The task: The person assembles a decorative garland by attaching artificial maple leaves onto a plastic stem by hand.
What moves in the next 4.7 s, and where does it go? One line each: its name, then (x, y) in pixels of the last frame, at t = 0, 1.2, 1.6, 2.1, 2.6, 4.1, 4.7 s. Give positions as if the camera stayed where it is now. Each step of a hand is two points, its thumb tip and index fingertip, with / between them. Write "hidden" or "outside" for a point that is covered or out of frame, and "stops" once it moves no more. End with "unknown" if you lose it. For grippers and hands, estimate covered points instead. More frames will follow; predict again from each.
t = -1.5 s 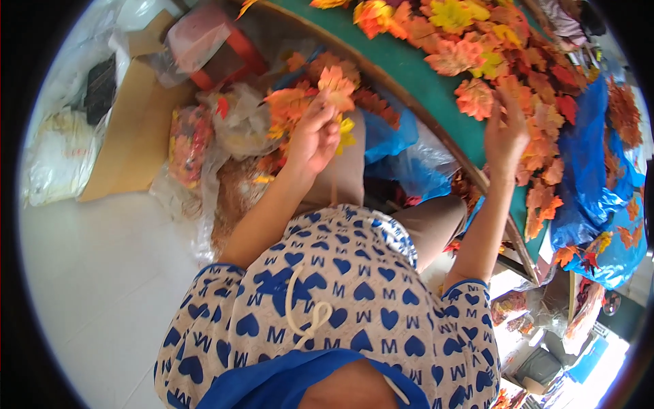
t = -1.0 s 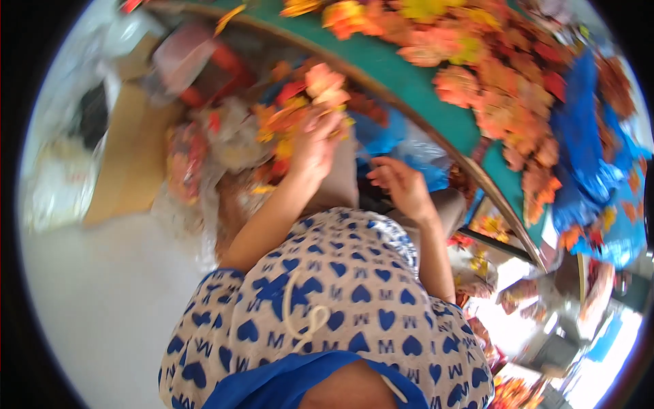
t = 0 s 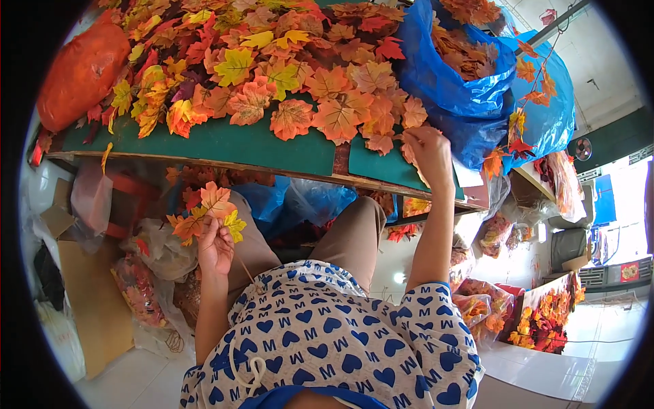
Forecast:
plastic garland stem with maple leaves: (207, 215) (202, 215) (204, 215) (196, 220) (200, 234) (209, 232) (210, 232)
orange two-leaf maple sprig: (414, 153) (426, 117) (293, 199) (282, 227) (286, 231) (259, 205) (265, 205)
left hand: (213, 220)/(212, 212) (247, 215)/(240, 204) (261, 215)/(252, 199) (236, 218)/(227, 207) (222, 230)/(213, 223) (256, 231)/(247, 221) (259, 233)/(251, 220)
right hand: (413, 135)/(413, 130) (433, 117)/(425, 111) (279, 197)/(275, 196) (309, 198)/(303, 202) (297, 227)/(291, 221) (271, 216)/(261, 222) (272, 215)/(269, 218)

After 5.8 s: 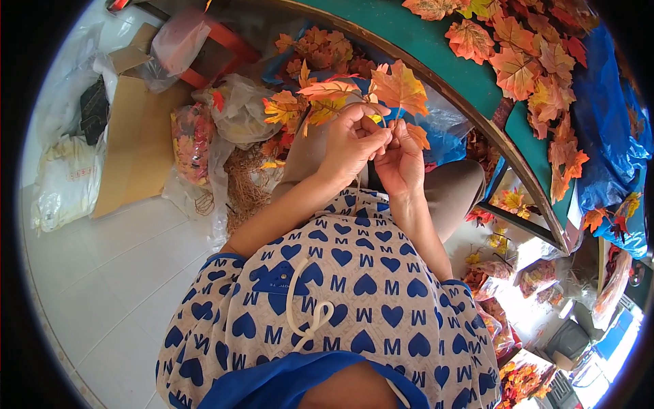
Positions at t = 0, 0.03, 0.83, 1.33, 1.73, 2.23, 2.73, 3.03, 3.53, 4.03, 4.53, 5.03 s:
plastic garland stem with maple leaves: (325, 102) (325, 102) (332, 99) (329, 99) (332, 89) (316, 79) (316, 78) (309, 73) (296, 77) (309, 68) stops
orange two-leaf maple sprig: (404, 105) (404, 105) (384, 112) (385, 113) (349, 76) hidden hidden hidden hidden hidden hidden hidden
coral-red two-leaf maple sprig: (432, 7) (432, 7) (432, 7) (432, 7) (432, 7) outside (504, 1) (523, 7) (362, 71) (378, 70) stops
left hand: (389, 132)/(386, 114) (389, 132)/(386, 114) (368, 122)/(367, 112) (373, 113)/(371, 111) (374, 98)/(380, 96) (331, 99)/(330, 93) (323, 95)/(328, 93) (328, 91)/(334, 80) (346, 88)/(347, 73) (351, 89)/(349, 76) stops
right hand: (405, 122)/(399, 124) (404, 123)/(399, 124) (375, 125)/(383, 115) (380, 123)/(388, 115) (374, 131)/(380, 121) (449, 21)/(457, 23) (509, 3)/(515, 9) outside/(509, 6) (369, 76)/(372, 74) (377, 72)/(364, 78) (378, 73)/(362, 82) (376, 73)/(360, 83)

